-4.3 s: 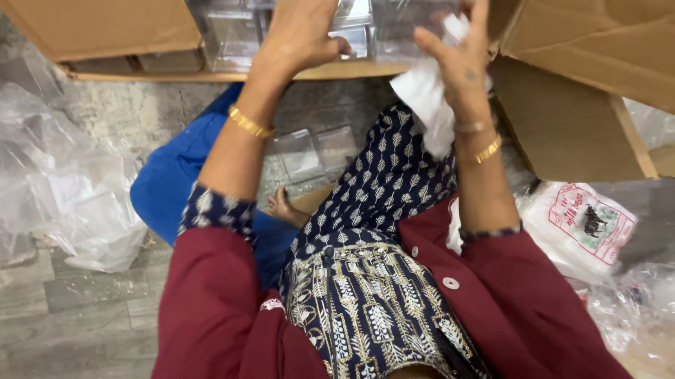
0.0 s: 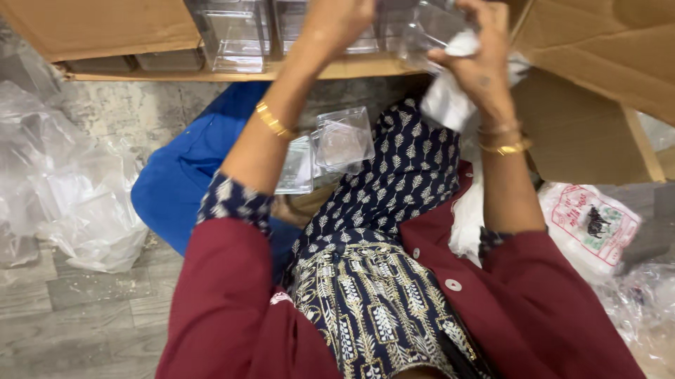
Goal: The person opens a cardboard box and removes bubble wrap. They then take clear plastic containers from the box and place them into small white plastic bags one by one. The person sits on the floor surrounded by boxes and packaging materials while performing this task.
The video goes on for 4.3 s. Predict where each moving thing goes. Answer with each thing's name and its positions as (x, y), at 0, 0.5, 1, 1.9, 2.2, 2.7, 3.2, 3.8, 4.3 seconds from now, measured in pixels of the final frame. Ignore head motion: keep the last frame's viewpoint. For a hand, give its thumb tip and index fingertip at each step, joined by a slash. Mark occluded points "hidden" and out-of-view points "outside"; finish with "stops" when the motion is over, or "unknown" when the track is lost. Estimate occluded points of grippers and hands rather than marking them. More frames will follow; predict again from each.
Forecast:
bunch of small white plastic bags: (451, 89) (402, 142) (418, 175) (452, 246) (440, 233) (427, 224) (425, 212) (403, 244) (401, 248)
clear plastic container: hidden (246, 55) (386, 245) (403, 244) (369, 225) (379, 235) (374, 243) (363, 206) (366, 207)
clear plastic container: hidden hidden hidden (437, 231) (417, 207) (413, 219) (415, 234) (402, 205) (405, 208)
clear plastic container: (430, 34) (341, 135) stops
right hand: (420, 59)/(447, 0) (372, 102)/(386, 73) unknown

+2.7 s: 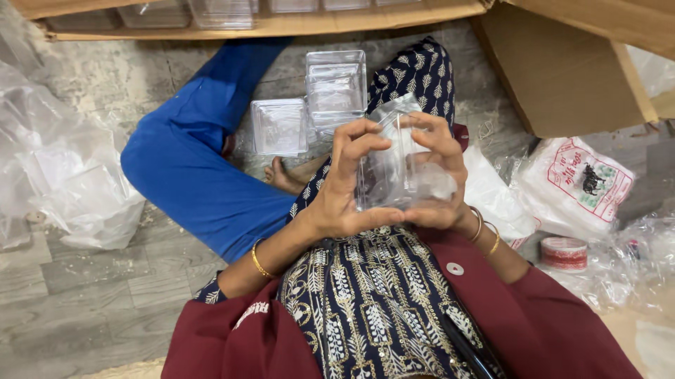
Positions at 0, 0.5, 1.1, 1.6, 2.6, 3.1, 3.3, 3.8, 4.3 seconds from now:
bunch of small white plastic bags: (427, 174) (425, 157) (403, 197) (401, 201) (406, 179) (428, 155) (419, 139) (404, 151) (403, 162)
clear plastic container: (380, 174) (376, 178) (363, 148) (366, 147) (365, 162) (341, 75) stops
clear plastic container: (413, 163) (416, 173) (401, 152) (404, 154) (397, 155) (344, 69) (339, 64) stops
left hand: (399, 221)/(381, 143) (392, 234)/(378, 153) (377, 176)/(365, 118) (379, 170)/(369, 121) (386, 194)/(366, 122) (376, 113)/(364, 49) (409, 139)/(402, 86) (403, 119)/(396, 111) (413, 115)/(403, 111)
right hand: (402, 219)/(416, 133) (402, 233)/(407, 144) (391, 178)/(393, 109) (394, 178)/(400, 112) (394, 198)/(398, 116) (467, 115)/(469, 112) (439, 115)/(453, 119) (425, 120)/(441, 119) (427, 111)/(442, 109)

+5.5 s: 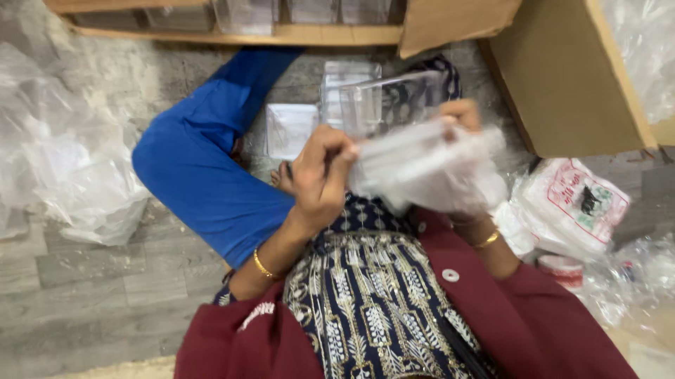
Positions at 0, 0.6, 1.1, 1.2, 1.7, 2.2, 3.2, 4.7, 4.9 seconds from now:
bunch of small white plastic bags: (448, 174) (419, 165) (413, 139) (413, 151) (407, 173) (392, 137) (418, 134) (378, 150) (423, 167)
clear plastic container: (350, 84) (350, 84) (350, 84) (350, 84) (350, 84) (354, 88) (100, 92) hidden hidden
clear plastic container: (392, 111) (383, 209) (52, 152) hidden hidden hidden hidden hidden hidden
clear plastic container: (349, 103) (349, 103) (349, 103) (349, 103) (349, 103) (349, 103) (349, 103) (351, 104) (397, 103)
thin translucent plastic bag: (411, 163) (393, 197) (52, 152) hidden hidden hidden hidden hidden hidden
thin translucent plastic bag: hidden hidden hidden hidden hidden (362, 122) (100, 92) hidden hidden
thin translucent plastic bag: hidden hidden hidden hidden hidden hidden hidden (358, 141) (406, 161)
left hand: (341, 145)/(340, 144) (365, 161)/(373, 150) (4, 160)/outside (67, 121)/(53, 110) (382, 160)/(380, 163) (321, 102)/(315, 96) (48, 124)/(59, 111) (333, 129)/(332, 122) (360, 149)/(356, 150)
right hand: (447, 158)/(435, 96) (416, 96)/(425, 95) (441, 110)/(459, 107) (429, 110)/(434, 109) (439, 116)/(430, 132) (381, 99)/(381, 114) (439, 108)/(443, 96) (380, 119)/(378, 107) (449, 121)/(443, 110)

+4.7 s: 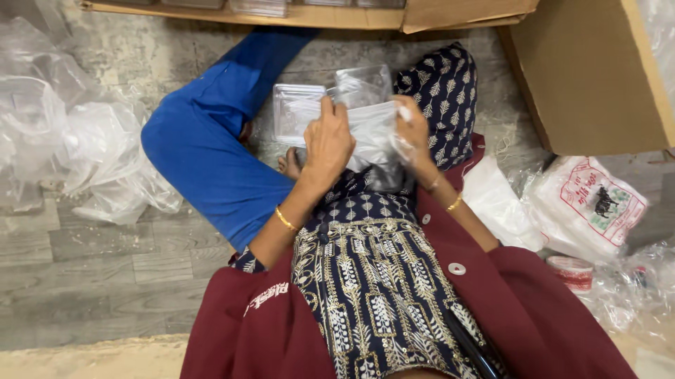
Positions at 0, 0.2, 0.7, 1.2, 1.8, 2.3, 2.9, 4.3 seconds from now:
bunch of small white plastic bags: (388, 142) (435, 161) (409, 125) (391, 135) (373, 147) (361, 168) (361, 155) (393, 149)
clear plastic container: (364, 93) (413, 92) (407, 203) (54, 120) hidden hidden hidden hidden
clear plastic container: (297, 112) (297, 112) (297, 112) (297, 112) (297, 112) (297, 112) (337, 145) hidden
thin translucent plastic bag: (369, 132) (417, 153) (405, 187) (54, 120) hidden hidden hidden hidden
left hand: (344, 118)/(343, 111) (371, 139)/(367, 140) (391, 173)/(399, 175) (21, 120)/(24, 114) (385, 155)/(385, 154) (297, 177)/(292, 150) (299, 137)/(300, 138) (394, 128)/(387, 115)
right hand: (392, 110)/(391, 98) (465, 115)/(458, 103) (414, 109)/(417, 132) (417, 105)/(432, 99) (404, 102)/(400, 110) (406, 122)/(411, 142) (360, 131)/(358, 115) (407, 103)/(413, 104)

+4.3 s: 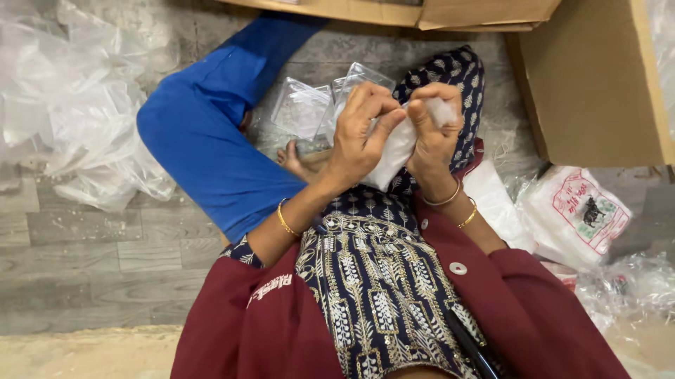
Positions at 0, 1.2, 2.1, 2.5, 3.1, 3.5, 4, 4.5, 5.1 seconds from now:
bunch of small white plastic bags: (395, 147) (393, 151) (393, 137) (380, 143) (387, 148) (380, 169) (419, 164) (422, 171) (365, 143)
clear plastic container: (362, 82) (386, 101) (42, 44) hidden hidden hidden hidden hidden hidden
clear plastic container: (302, 107) (302, 107) (302, 107) (302, 107) (302, 107) (302, 107) (302, 107) (302, 107) (313, 117)
thin translucent plastic bag: hidden hidden hidden hidden (292, 155) (319, 174) (328, 148) (353, 178) (323, 129)
left hand: (398, 126)/(392, 113) (350, 125)/(352, 123) outside/(11, 62) (338, 121)/(326, 88) (253, 146)/(242, 142) (298, 156)/(293, 143) (289, 123)/(285, 114) (303, 165)/(298, 147) (291, 137)/(291, 137)
right hand: (414, 102)/(420, 104) (423, 120)/(414, 111) (413, 97)/(427, 97) (397, 98)/(399, 108) (421, 106)/(428, 110) (356, 155)/(353, 150) (392, 135)/(377, 134) (395, 149)/(397, 151) (342, 113)/(336, 110)

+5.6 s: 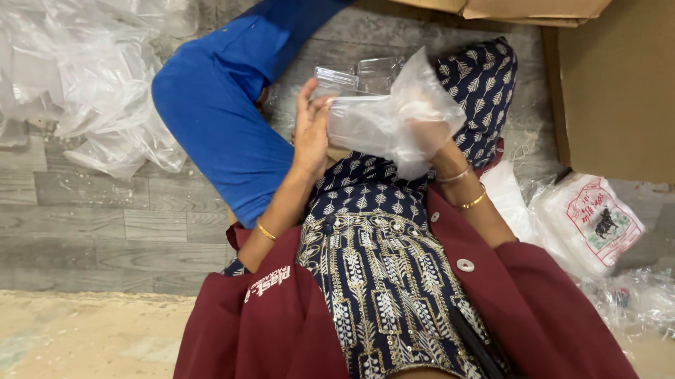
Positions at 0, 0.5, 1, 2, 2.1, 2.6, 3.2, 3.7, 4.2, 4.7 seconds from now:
bunch of small white plastic bags: (424, 111) (397, 113) (394, 116) (381, 138) (384, 129) (440, 155) (455, 168) (409, 123) (392, 140) (353, 125)
clear plastic container: (361, 124) (312, 119) (54, 59) hidden hidden hidden hidden hidden hidden hidden
clear plastic container: (380, 74) (380, 74) (380, 74) (380, 74) (380, 74) (434, 134) (453, 211) (43, 40) hidden hidden
thin translucent plastic bag: (364, 124) (312, 119) (54, 59) hidden hidden hidden hidden hidden hidden hidden
thin translucent plastic bag: hidden hidden hidden (370, 140) (380, 129) (430, 151) (441, 198) (43, 40) hidden hidden
left hand: (323, 107)/(319, 89) (281, 85)/(292, 89) (95, 91)/(75, 43) (336, 124)/(335, 116) (349, 114)/(349, 98) (400, 117)/(394, 123) (434, 150)/(446, 167) outside (415, 140)/(411, 131) (300, 99)/(287, 90)
right hand: (397, 111)/(396, 114) (387, 102)/(392, 75) (417, 82)/(426, 79) (404, 126)/(411, 130) (408, 107)/(412, 104) (471, 129)/(467, 136) (453, 124)/(448, 129) (438, 88)/(455, 86) (428, 72)/(416, 83) (364, 106)/(369, 98)

